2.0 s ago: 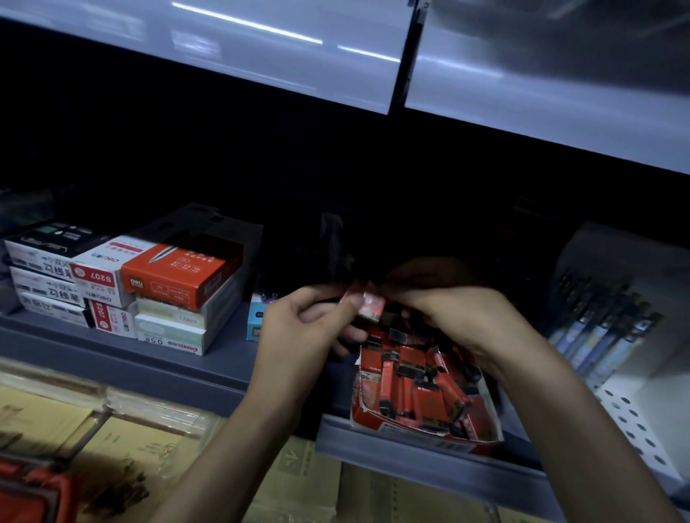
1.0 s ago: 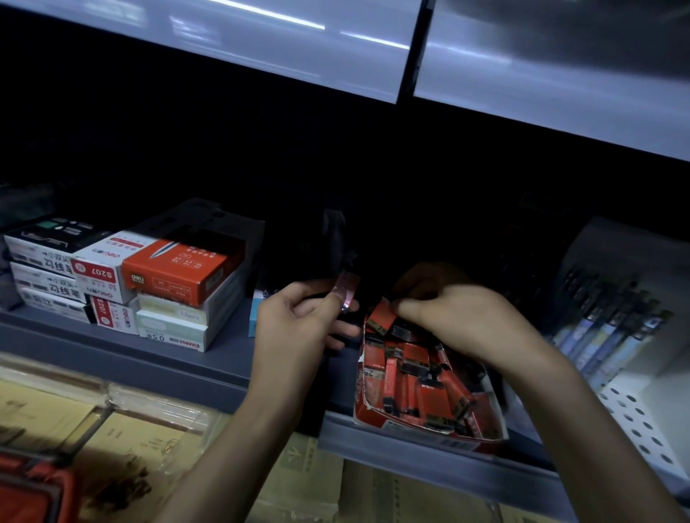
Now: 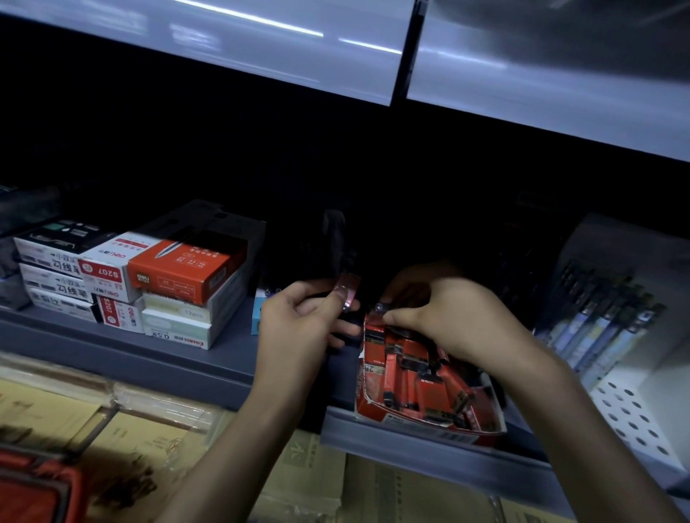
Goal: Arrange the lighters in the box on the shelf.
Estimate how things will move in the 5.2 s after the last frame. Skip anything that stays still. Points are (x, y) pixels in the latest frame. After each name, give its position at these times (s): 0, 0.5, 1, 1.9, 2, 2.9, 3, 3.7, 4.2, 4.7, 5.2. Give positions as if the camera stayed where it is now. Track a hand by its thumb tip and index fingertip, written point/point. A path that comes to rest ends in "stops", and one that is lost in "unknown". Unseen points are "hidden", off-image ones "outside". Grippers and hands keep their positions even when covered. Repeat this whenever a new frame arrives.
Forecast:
small red wrapped pack: (345, 290) (343, 292) (349, 296) (366, 299) (361, 297) (350, 291) (353, 291) (370, 292) (354, 298) (325, 301) (334, 311)
small red wrapped pack: (376, 316) (374, 295) (384, 310) (382, 325) stops
small red wrapped pack: hidden hidden hidden hidden hidden hidden hidden (412, 285) (387, 280) (356, 285) (366, 296)
small red wrapped pack: hidden hidden hidden hidden hidden hidden hidden (407, 312) (377, 275) (341, 277) (350, 289)
left hand: (343, 290)/(343, 294) (341, 290)/(342, 293) (348, 294)/(347, 296) (359, 298)/(365, 299) (355, 297)/(361, 299) (341, 295)/(344, 298) (343, 296)/(346, 299) (361, 289)/(379, 277) (385, 294)/(382, 274) (359, 297)/(352, 278) (368, 301)/(347, 275)
right hand: (380, 309)/(384, 296) (393, 287)/(387, 286) (392, 296)/(396, 285) (393, 302)/(400, 299) (385, 320)/(401, 314) (407, 314)/(402, 295) (409, 318)/(400, 292) (413, 286)/(415, 257) (394, 281)/(392, 264) (441, 304)/(426, 296) (411, 321)/(410, 316)

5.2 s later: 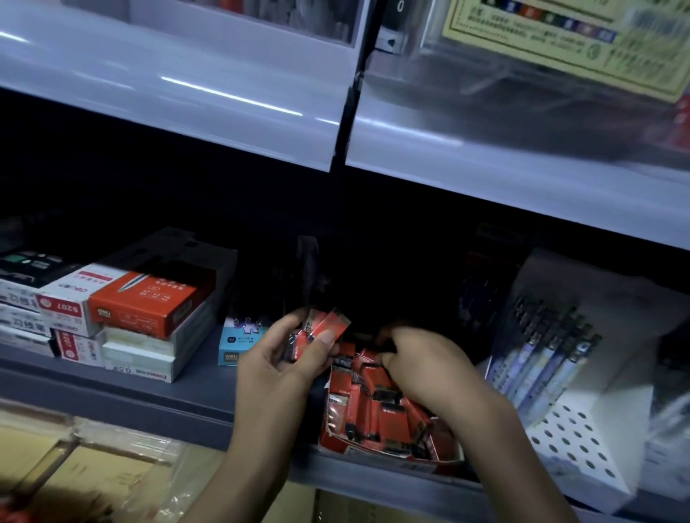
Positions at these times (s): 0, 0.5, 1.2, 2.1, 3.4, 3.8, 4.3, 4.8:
red and white cardboard display box: (389, 415) (389, 408) (395, 433) stops
small red wrapped pack: (299, 343) (302, 346) (298, 350) (298, 342) (297, 347) (298, 345) (298, 345) (318, 351)
small red wrapped pack: (330, 327) (335, 328) (329, 331) (326, 326) (328, 328) (329, 328) (328, 328) (354, 335)
small red wrapped pack: (315, 320) (319, 322) (314, 326) (311, 321) (313, 323) (313, 323) (313, 323) (337, 328)
left hand: (332, 333)/(313, 306) (335, 337)/(320, 310) (330, 343)/(318, 317) (328, 331)/(321, 317) (330, 335)/(321, 319) (330, 335)/(323, 319) (329, 335)/(320, 319) (354, 354)/(341, 321)
right hand: (377, 348)/(378, 343) (386, 473)/(400, 463) (431, 486)/(425, 497) (378, 369)/(396, 365) (383, 374)/(387, 376) (373, 369)/(381, 380) (377, 367)/(411, 400) (375, 324)/(367, 330)

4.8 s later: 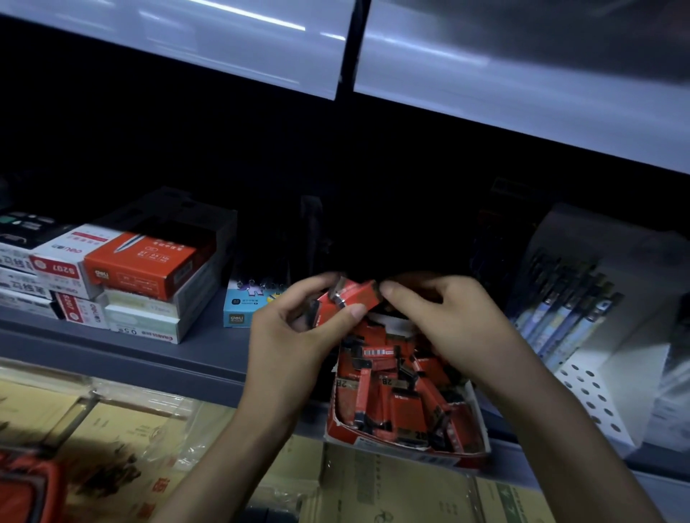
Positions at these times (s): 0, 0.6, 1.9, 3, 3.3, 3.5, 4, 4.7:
small red wrapped pack: (325, 312) (331, 330) stops
small red wrapped pack: (361, 295) (366, 308) (375, 329) stops
small red wrapped pack: (344, 289) (348, 299) (346, 303) (354, 301) stops
small red wrapped pack: hidden hidden hidden hidden (436, 351) (423, 346) (423, 326) (406, 328)
left hand: (361, 315)/(348, 282) (345, 301)/(358, 293) (336, 298)/(349, 295) (341, 295)/(348, 286) stops
right hand: (383, 285)/(374, 291) (388, 306)/(378, 293) (389, 334)/(388, 333) (434, 346)/(401, 327) (438, 357)/(415, 349) (452, 356)/(426, 358) (440, 311)/(431, 313) (418, 309)/(416, 314)

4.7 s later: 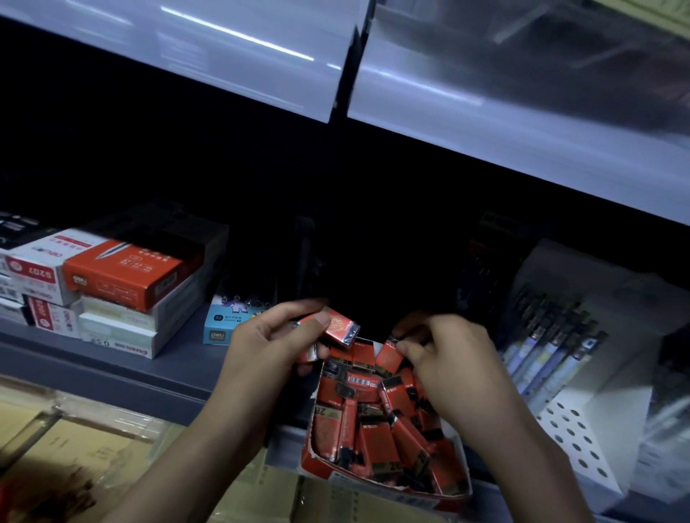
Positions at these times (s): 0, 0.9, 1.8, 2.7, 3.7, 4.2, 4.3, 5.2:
small red wrapped pack: (340, 327) (348, 334) (391, 356) (383, 358) stops
small red wrapped pack: (390, 355) hidden (363, 354) stops
small red wrapped pack: hidden hidden hidden hidden (415, 377) (405, 335) (376, 325) (327, 315)
small red wrapped pack: hidden (317, 324) (327, 325) (326, 326) (328, 327) (333, 328) (335, 328) hidden
left hand: (328, 319)/(334, 310) (339, 326)/(340, 307) (321, 322)/(337, 308) (321, 324)/(337, 310) (322, 325)/(338, 311) (323, 317)/(345, 312) (326, 306)/(351, 313) (322, 313)/(333, 316)
right hand: (403, 336)/(401, 341) (368, 319)/(366, 322) (396, 342)/(390, 327) (389, 359)/(385, 333) (412, 381)/(404, 355) (399, 355)/(402, 313) (376, 347)/(387, 309) (429, 387)/(393, 349)

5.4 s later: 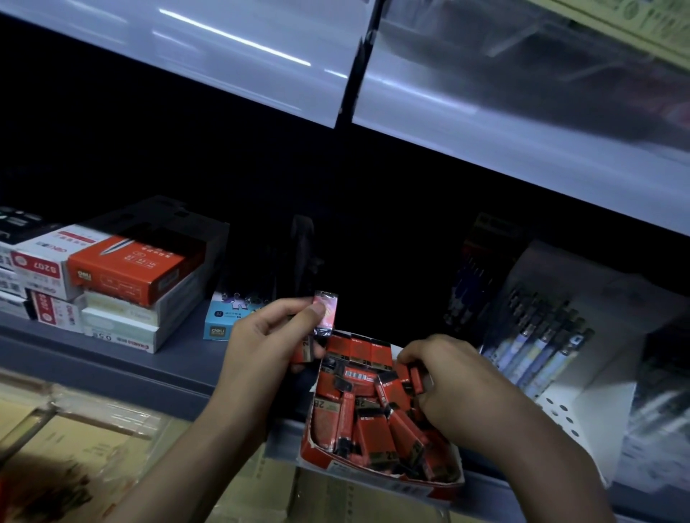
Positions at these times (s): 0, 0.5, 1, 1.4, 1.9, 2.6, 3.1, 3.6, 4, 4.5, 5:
small red wrapped pack: (416, 378) (450, 364) (425, 377) hidden hidden (466, 341) (458, 341) (428, 350) (415, 352) (413, 354) (425, 350)
small red wrapped pack: hidden (401, 372) (401, 372) (402, 371) (403, 356) (407, 345) (414, 348) (403, 367) (398, 367) hidden hidden
right hand: (433, 387)/(402, 358) (429, 372)/(408, 336) (428, 372)/(415, 371) (426, 375)/(409, 366) (422, 342)/(412, 344) (429, 334)/(412, 339) (427, 337)/(429, 332) (417, 352)/(400, 339) (407, 350)/(393, 329) (403, 355)/(394, 349) (410, 363)/(389, 327)

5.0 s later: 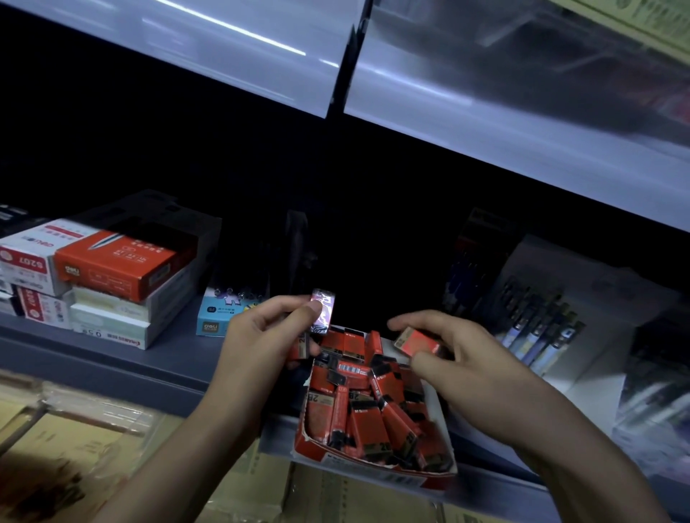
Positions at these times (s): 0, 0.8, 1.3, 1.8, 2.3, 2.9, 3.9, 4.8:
small red wrapped pack: (321, 312) (322, 310) (323, 310) (322, 311) (324, 312) (322, 311) (384, 317) (400, 353)
small red wrapped pack: (418, 344) (424, 335) (409, 340) (425, 329) (406, 351) (396, 357) hidden hidden
left hand: (319, 307)/(328, 312) (318, 306)/(328, 309) (320, 307)/(329, 312) (320, 305)/(329, 309) (321, 306)/(331, 308) (318, 307)/(328, 311) (325, 316)/(344, 309) (322, 316)/(341, 306)
right hand: (404, 357)/(383, 321) (394, 341)/(392, 344) (384, 342)/(382, 352) (409, 347)/(415, 347) (420, 340)/(415, 343) (404, 344)/(394, 339) (391, 305)/(382, 299) (406, 338)/(400, 321)

